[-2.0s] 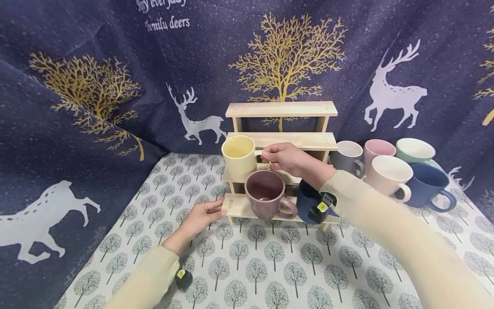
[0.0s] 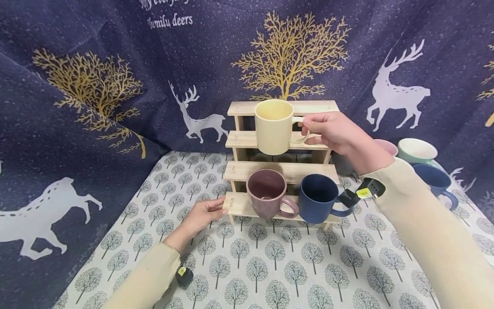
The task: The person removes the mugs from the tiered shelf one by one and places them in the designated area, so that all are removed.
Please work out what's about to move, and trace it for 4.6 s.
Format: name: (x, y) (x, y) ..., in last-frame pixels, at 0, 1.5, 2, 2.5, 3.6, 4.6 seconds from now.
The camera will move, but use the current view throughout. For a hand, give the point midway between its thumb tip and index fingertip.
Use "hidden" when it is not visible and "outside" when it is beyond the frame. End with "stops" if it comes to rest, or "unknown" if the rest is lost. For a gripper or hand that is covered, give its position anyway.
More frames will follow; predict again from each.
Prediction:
yellow mug: (274, 126) hidden (362, 142) hidden (354, 177) (355, 176)

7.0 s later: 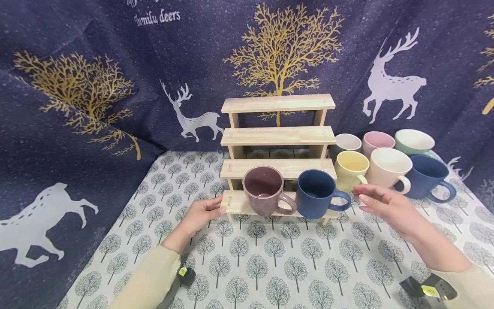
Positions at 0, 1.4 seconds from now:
right hand: (359, 195) (342, 201)

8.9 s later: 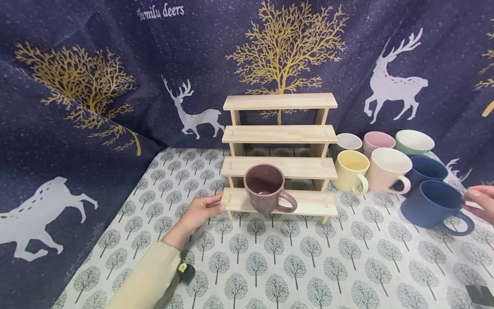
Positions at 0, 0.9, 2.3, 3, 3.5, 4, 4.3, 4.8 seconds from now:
mauve purple mug: (264, 188) (264, 188) (264, 188) (265, 188) (270, 188) (301, 183) (312, 180) (333, 181)
right hand: (469, 192) (327, 197) (288, 206) (290, 204) (296, 204) (328, 203) (342, 201) (361, 202)

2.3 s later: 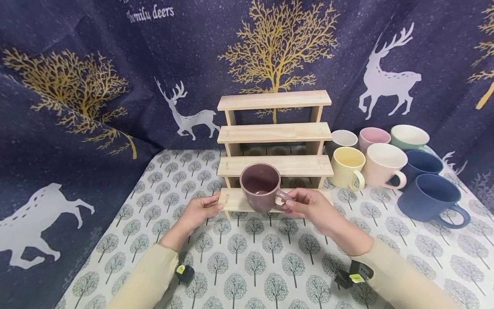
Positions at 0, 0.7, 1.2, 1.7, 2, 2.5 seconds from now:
mauve purple mug: (261, 187) (262, 187) (267, 188) (296, 181) (308, 178) (329, 178)
right hand: (284, 205) (286, 203) (291, 203) (323, 200) (337, 199) (356, 199)

